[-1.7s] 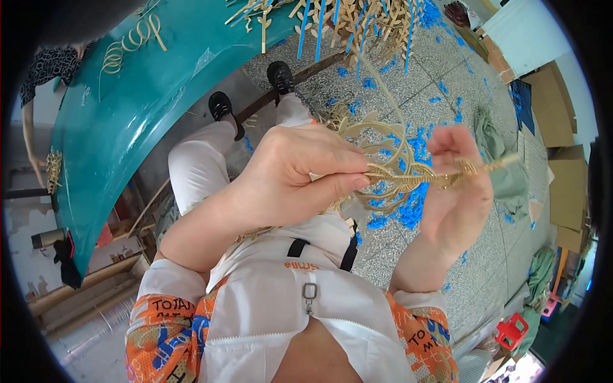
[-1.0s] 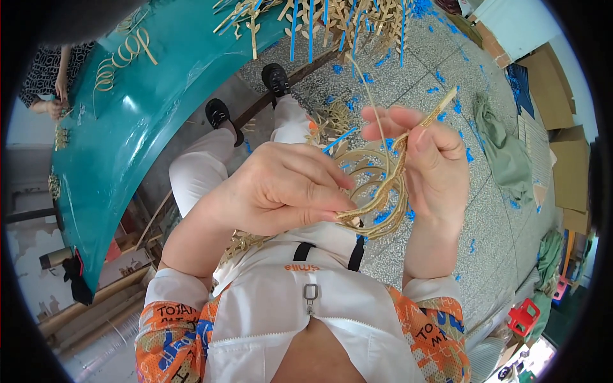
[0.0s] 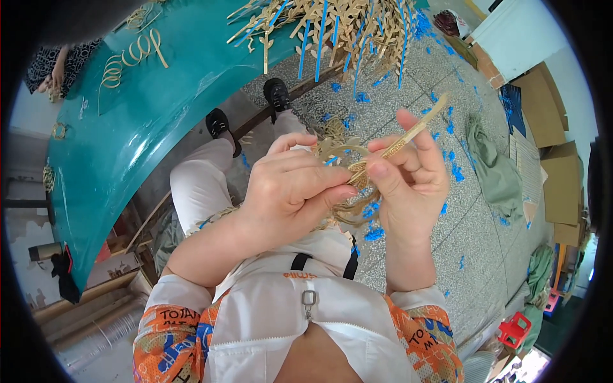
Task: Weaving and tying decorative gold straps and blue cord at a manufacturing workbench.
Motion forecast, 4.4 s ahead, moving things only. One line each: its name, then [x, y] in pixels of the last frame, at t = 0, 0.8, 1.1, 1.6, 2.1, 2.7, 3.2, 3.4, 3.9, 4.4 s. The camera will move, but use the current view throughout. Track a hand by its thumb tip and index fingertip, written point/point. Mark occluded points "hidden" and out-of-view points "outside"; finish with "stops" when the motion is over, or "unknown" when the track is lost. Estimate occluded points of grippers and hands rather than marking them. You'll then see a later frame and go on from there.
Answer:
gold spiral strap with leaf trim attached: [356, 182] [185, 197] [90, 112] hidden hidden hidden hidden hidden hidden hidden
gold leaf-patterned trim strip: hidden hidden hidden hidden [258, 212] [248, 210] [220, 192] [184, 188] [174, 182] [183, 151]
blue backing tape strip: hidden hidden hidden hidden hidden [241, 211] [219, 194] [181, 205] [173, 181] [180, 167]
left hand: [348, 196]/[344, 182] [247, 179]/[247, 177] [70, 131]/[67, 122] [212, 222]/[212, 211] [223, 217]/[223, 207] [216, 220]/[218, 207] [215, 223]/[216, 212] [201, 218]/[203, 213] [192, 245]/[186, 239] [204, 229]/[198, 217]
right hand: [373, 162]/[410, 107] [321, 119]/[299, 114] [333, 104]/[308, 92] [297, 203]/[295, 195] [295, 210]/[293, 201] [277, 199]/[278, 191] [228, 181]/[226, 173] [180, 180]/[175, 177] [186, 124]/[191, 119] [245, 35]/[260, 35]

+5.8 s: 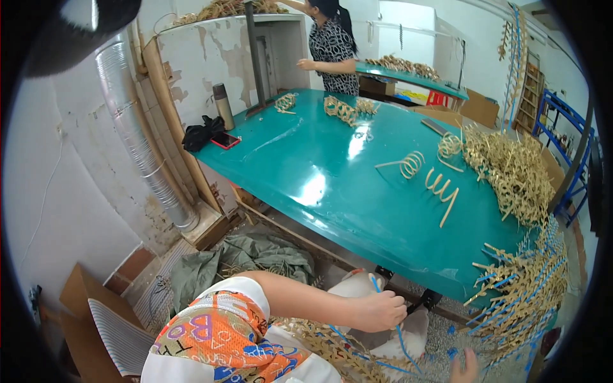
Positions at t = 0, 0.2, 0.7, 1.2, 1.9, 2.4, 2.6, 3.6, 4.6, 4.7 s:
gold leaf-patterned trim strip: [400, 340] [389, 284] [391, 313] [389, 306] [386, 310] [377, 313] [359, 309] [345, 311] [343, 311] [345, 316]
blue backing tape strip: [400, 340] [386, 279] [389, 314] [382, 308] [416, 328] [402, 361] [388, 371] [400, 354] outside outside
left hand: [389, 322]/[397, 314] [402, 327]/[409, 322] [373, 288]/[362, 299] [375, 305]/[370, 311] [368, 299]/[368, 308] [334, 230]/[328, 246] [320, 215]/[313, 227] [332, 201]/[322, 213] [299, 175]/[299, 183] [299, 174]/[300, 181]
right hand: [455, 360]/[468, 349] [408, 325]/[417, 309] [409, 333]/[410, 331] [389, 319]/[393, 310] [440, 343]/[437, 340] outside outside [403, 361]/[409, 355] outside outside

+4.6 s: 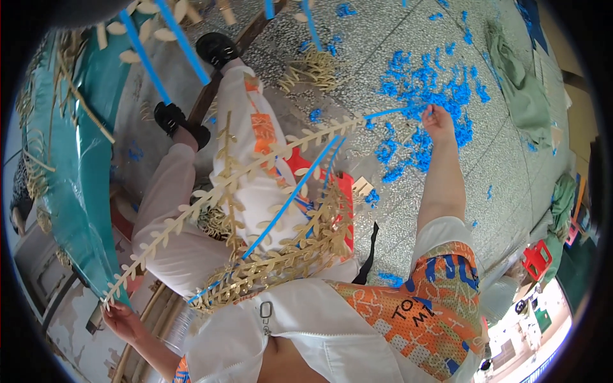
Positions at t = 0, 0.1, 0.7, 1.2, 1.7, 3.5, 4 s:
gold leaf-patterned trim strip: [235, 177] [245, 169] [196, 202] [149, 308] [133, 287] [416, 143] [419, 164]
blue backing tape strip: [393, 112] [409, 118] hidden hidden hidden hidden hidden
beige-gold spiral strap: [37, 164] [37, 164] [37, 164] [37, 164] [37, 164] [307, 148] [336, 183]
left hand: [103, 311]/[108, 312] [102, 307]/[106, 308] [107, 294]/[112, 290] [114, 317]/[124, 313] [69, 286]/[77, 275] [300, 195]/[297, 192] [322, 221]/[325, 219]
right hand: [434, 107]/[431, 105] [451, 114]/[447, 111] [464, 150]/[468, 137] [176, 285]/[127, 284] [112, 241]/[99, 234] unknown

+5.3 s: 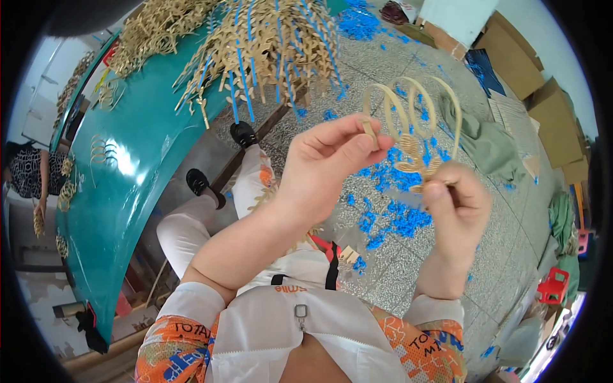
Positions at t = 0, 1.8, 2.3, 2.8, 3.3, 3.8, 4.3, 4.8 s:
gold leaf-patterned trim strip: [418, 165] [388, 177] [386, 181] [375, 187] [393, 151] [380, 145] [347, 154] [326, 167]
beige-gold spiral strap: [410, 107] [468, 129] [458, 138] [465, 147] [449, 125] [424, 104] [392, 104] [364, 99]
left hand: [364, 142]/[374, 126] [348, 116]/[378, 125] [334, 116]/[367, 123] [329, 121]/[363, 129] [356, 112]/[390, 117] [361, 107]/[381, 104] [283, 105]/[325, 103] [244, 106]/[287, 103]
right hand: [426, 185]/[431, 186] [397, 226]/[415, 199] [405, 219]/[422, 195] [402, 210]/[415, 177] [405, 186]/[405, 174] [418, 199]/[400, 157] [383, 202]/[398, 176] [360, 216]/[374, 181]

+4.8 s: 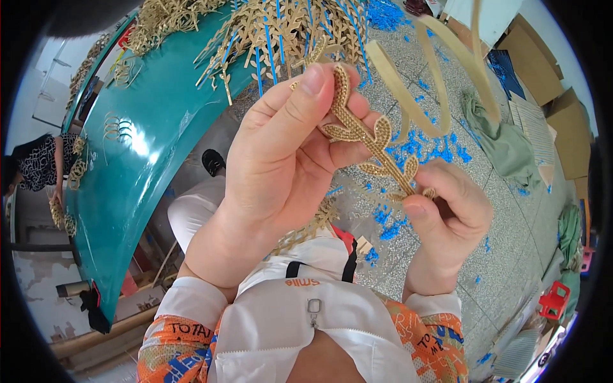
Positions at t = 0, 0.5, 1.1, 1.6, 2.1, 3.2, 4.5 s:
gold leaf-patterned trim strip: [374, 148] [354, 155] [372, 125] [356, 145] [341, 165] [371, 154] [371, 183]
beige-gold spiral strap: [431, 77] [427, 97] [402, 84] [409, 78] [431, 104] [408, 82] [419, 119]
left hand: [287, 74]/[337, 74] [284, 80]/[331, 87] [341, 102]/[364, 93] [265, 80]/[317, 75] [258, 86]/[317, 75] [327, 113]/[345, 110] [308, 114]/[348, 127]
right hand: [399, 205]/[418, 168] [396, 180]/[407, 146] [425, 165]/[429, 124] [397, 195]/[411, 168] [396, 195]/[410, 161] [402, 202]/[402, 173] [414, 187]/[421, 157]

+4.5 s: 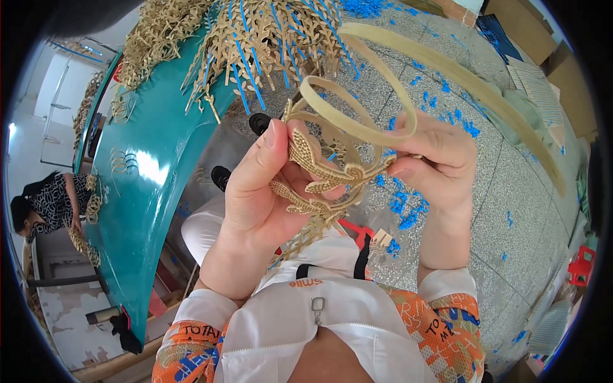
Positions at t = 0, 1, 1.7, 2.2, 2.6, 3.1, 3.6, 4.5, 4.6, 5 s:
gold leaf-patterned trim strip: [330, 177] [359, 187] [377, 178] [387, 190] [388, 188] [392, 184] [371, 196] [353, 182] [360, 186] [357, 189]
beige-gold spiral strap: [369, 101] [336, 147] [327, 153] [341, 163] [343, 174] [342, 179] [333, 177] [311, 159] [312, 161] [319, 174]
left hand: [254, 124]/[293, 127] [350, 193]/[350, 181] [339, 197]/[341, 182] [336, 218]/[343, 204] [331, 234]/[344, 219] [322, 227]/[335, 218] [311, 221]/[327, 212] [318, 200]/[321, 188] [317, 204]/[320, 193] [312, 222]/[318, 209]
right hand: [387, 174]/[384, 140] [380, 190]/[378, 182] [445, 161]/[438, 143] [455, 161]/[455, 137] [418, 148]/[406, 126] [409, 156]/[392, 140] [390, 165]/[379, 148] [390, 175]/[389, 135] [418, 161]/[387, 137] [409, 144]/[380, 125]

